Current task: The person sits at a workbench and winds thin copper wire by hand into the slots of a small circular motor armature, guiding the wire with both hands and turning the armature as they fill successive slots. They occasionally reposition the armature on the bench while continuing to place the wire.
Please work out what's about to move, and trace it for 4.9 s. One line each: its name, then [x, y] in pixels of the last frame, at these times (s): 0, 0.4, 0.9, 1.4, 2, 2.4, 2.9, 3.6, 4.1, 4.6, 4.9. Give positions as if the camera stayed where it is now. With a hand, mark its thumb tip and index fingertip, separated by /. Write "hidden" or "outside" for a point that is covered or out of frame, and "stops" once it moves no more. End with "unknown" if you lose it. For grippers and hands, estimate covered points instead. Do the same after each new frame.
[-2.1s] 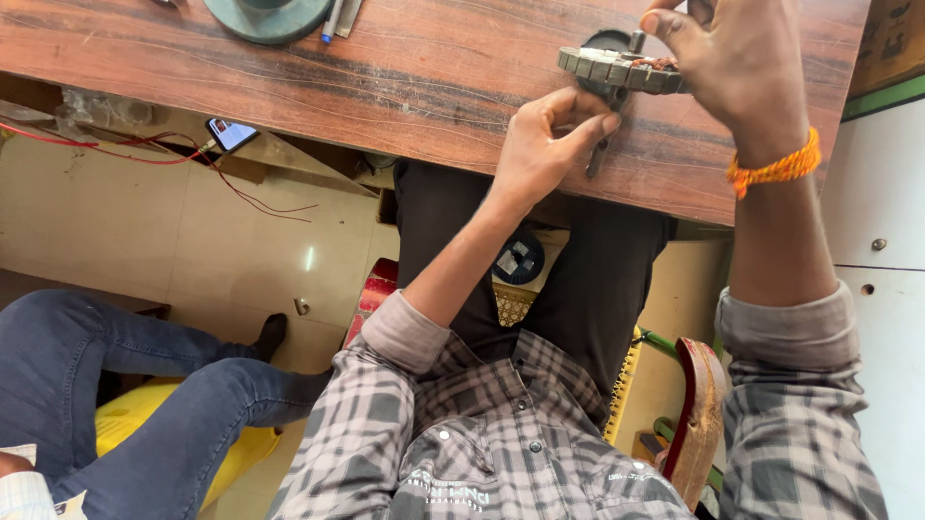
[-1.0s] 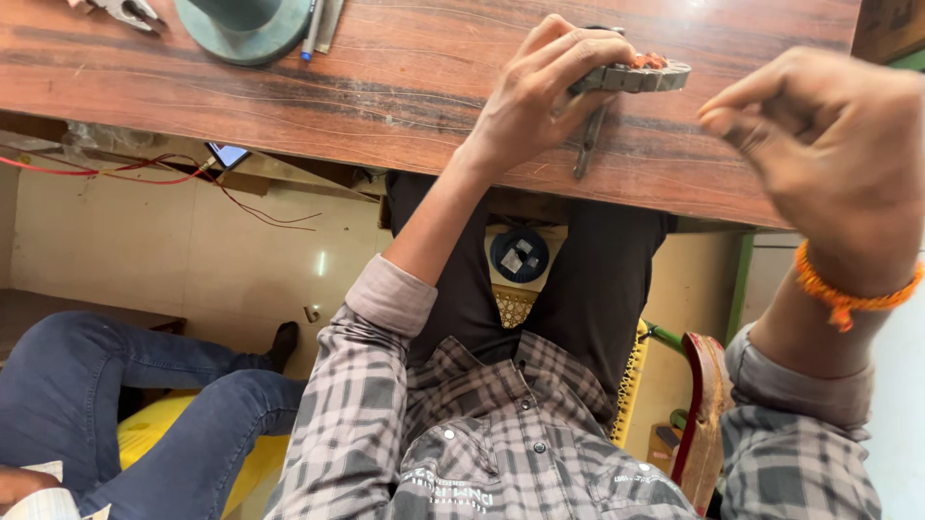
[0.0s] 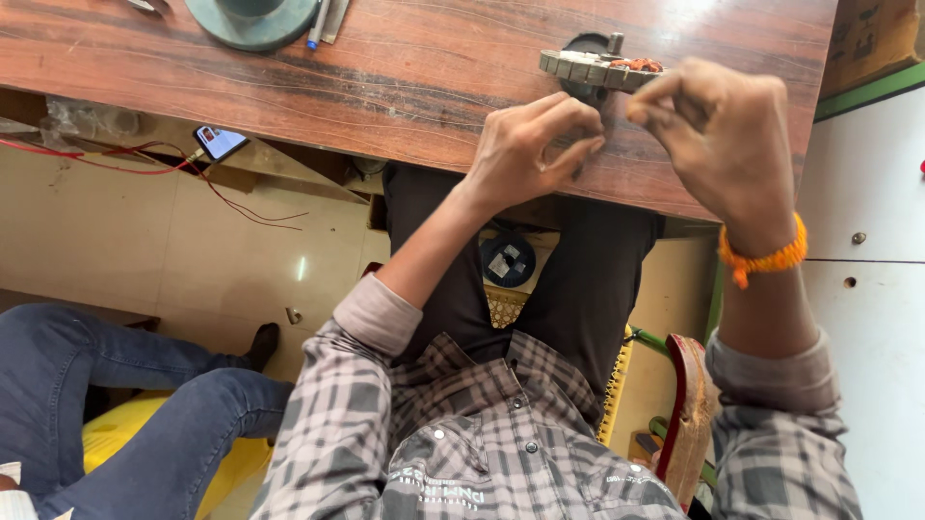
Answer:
thin copper wire strand: [627, 104] [616, 48] [640, 27] hidden hidden hidden [624, 95] [647, 24] [653, 64] [660, 111] [596, 172]
left hand: [603, 141]/[599, 124] [584, 116]/[564, 113] [603, 102]/[567, 133] [612, 103]/[633, 36] [610, 107]/[632, 60] [586, 164]/[607, 139] [591, 131]/[588, 118] [598, 99]/[596, 96] [619, 104]/[624, 56] [615, 108]/[629, 62] [617, 106]/[631, 59]
right hand: [640, 108]/[646, 104] [629, 33]/[630, 32] [655, 9]/[685, 30] [742, 36]/[752, 56] [612, 150]/[616, 147] [615, 191]/[612, 183] [638, 90]/[656, 90] [659, 4]/[699, 34] [735, 4]/[773, 40] [692, 133]/[697, 123] [601, 176]/[600, 170]

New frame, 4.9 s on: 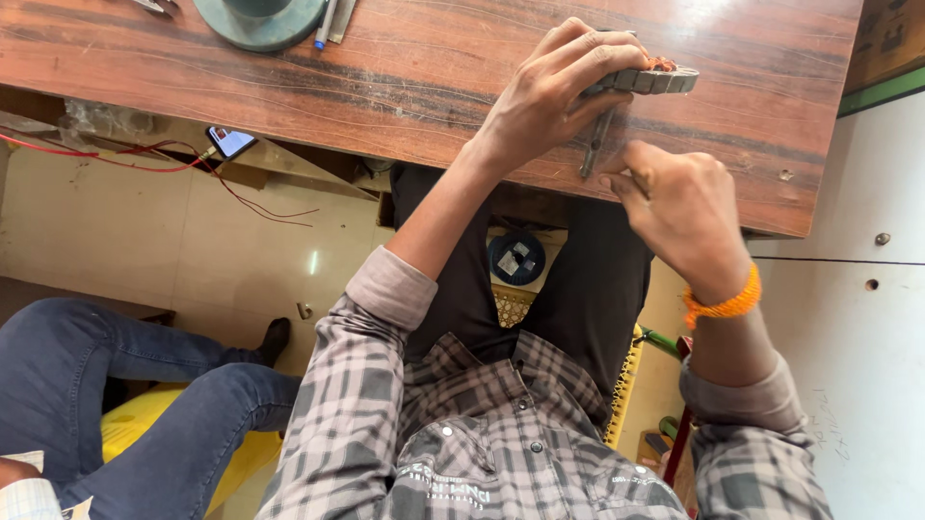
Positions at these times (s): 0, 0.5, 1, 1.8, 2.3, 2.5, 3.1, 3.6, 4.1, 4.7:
thin copper wire strand: [607, 172] [614, 124] [622, 65] outside [709, 62] [719, 93] hidden hidden [628, 59] [644, 25]
left hand: [629, 104]/[644, 57] [596, 161]/[611, 138] [603, 136]/[597, 125] [629, 86]/[622, 90] [638, 96]/[657, 49] [639, 101]/[654, 56] [629, 98]/[646, 58] [610, 151]/[612, 129] [614, 122]/[590, 115] [611, 112]/[576, 110]
right hand: [612, 176]/[610, 170] [653, 186]/[649, 179] [635, 59]/[647, 51] outside [784, 32]/[799, 41] [732, 84]/[753, 88] [603, 174]/[617, 172] [683, 170]/[672, 156] [643, 42]/[646, 33] [659, 13]/[661, 12]

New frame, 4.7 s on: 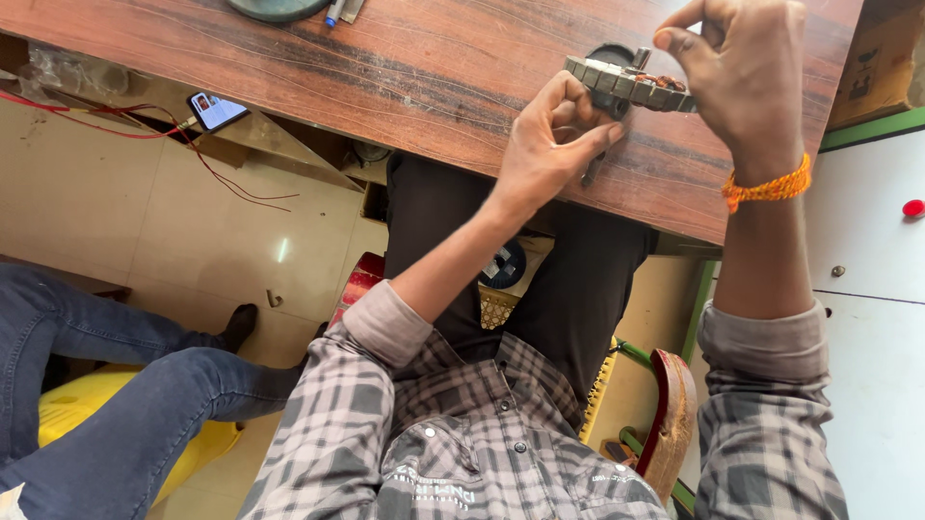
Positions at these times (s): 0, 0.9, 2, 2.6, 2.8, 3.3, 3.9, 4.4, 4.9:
circular motor armature with shaft: [632, 85] [636, 93] [637, 86] [632, 81] [631, 80] [628, 76] [622, 107] [631, 108] [638, 106]
thin copper wire strand: [653, 46] hidden hidden hidden hidden hidden [557, 255] hidden hidden
left hand: [614, 127]/[580, 121] [622, 104]/[653, 50] [621, 93]/[649, 42] unknown
right hand: [668, 37]/[669, 37] [780, 45]/[798, 53] [576, 265]/[585, 244] [568, 293]/[564, 291] [541, 302]/[541, 299] [532, 307]/[533, 304] [594, 293]/[592, 294] [652, 201]/[651, 189] [636, 157]/[643, 147]

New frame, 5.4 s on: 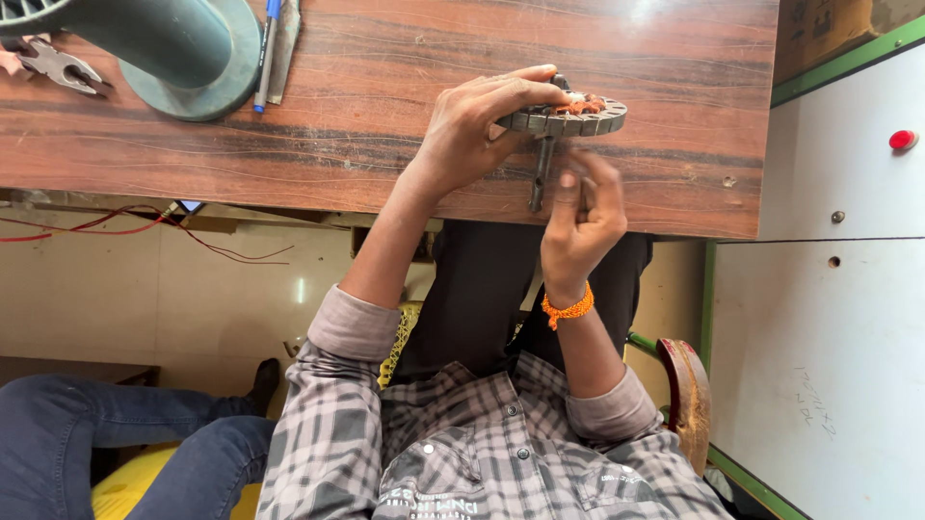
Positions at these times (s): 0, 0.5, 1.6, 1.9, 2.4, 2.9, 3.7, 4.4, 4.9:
thin copper wire strand: hidden hidden [566, 119] [557, 80] [604, 31] [592, 80] [572, 156] [573, 151] hidden
left hand: [539, 131]/[561, 94] [539, 133]/[564, 89] [549, 160]/[543, 154] [547, 144]/[543, 141] [548, 130]/[533, 112] [564, 141]/[570, 95] [561, 133]/[570, 90] stops
right hand: [570, 170]/[575, 150] [566, 176]/[558, 151] [565, 114]/[579, 108] [569, 66]/[567, 60] [616, 20]/[623, 21] [634, 128]/[635, 119] [581, 158]/[580, 150] [583, 156]/[582, 148] [569, 170]/[564, 162]

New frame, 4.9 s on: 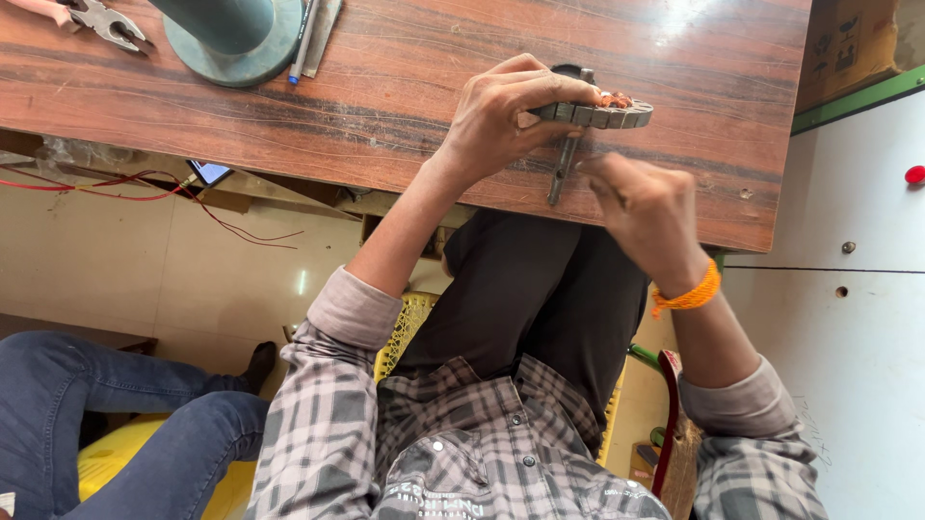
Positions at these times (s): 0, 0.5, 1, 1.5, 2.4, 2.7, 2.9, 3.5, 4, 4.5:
thin copper wire strand: hidden hidden hidden [594, 64] hidden hidden hidden hidden [583, 83] [596, 68]
left hand: [580, 132]/[594, 92] [553, 179]/[581, 163] [572, 167]/[552, 132] [568, 145]/[538, 133] [576, 127]/[596, 88] [578, 125]/[596, 90] [579, 124]/[597, 84] [557, 193]/[569, 168] [561, 162]/[539, 164] [573, 139]/[538, 132]
right hand: [590, 172]/[586, 163] [589, 204]/[585, 196] [614, 120]/[627, 115] [610, 55]/[613, 48] [726, 96]/[725, 91] [626, 197]/[609, 187] [585, 201]/[575, 198] [622, 203]/[606, 198] [595, 73]/[594, 72] [610, 57]/[608, 49]

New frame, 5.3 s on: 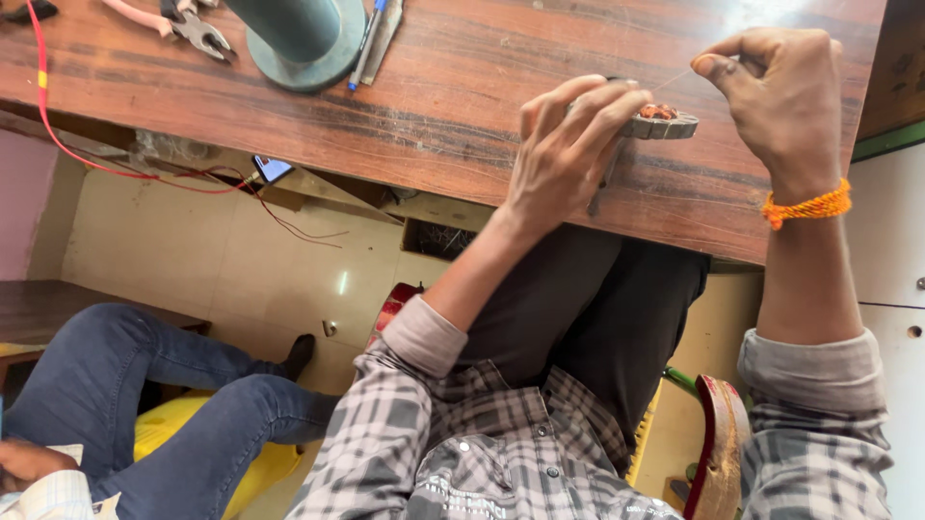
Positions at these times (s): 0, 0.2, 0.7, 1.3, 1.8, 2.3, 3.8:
thin copper wire strand: [676, 78] [709, 84] [664, 157] [653, 149] [644, 144] [640, 96] [637, 187]
left hand: [623, 135]/[630, 98] [616, 134]/[638, 99] [618, 142]/[643, 105] [601, 187]/[637, 167] [615, 180]/[608, 171] [621, 175]/[623, 167] [628, 142]/[647, 92]
right hand: [703, 59]/[709, 59] [729, 66]/[734, 65] [677, 166]/[680, 156] [625, 203]/[623, 194] [650, 143]/[665, 133] [648, 85]/[652, 74] [654, 197]/[646, 185]

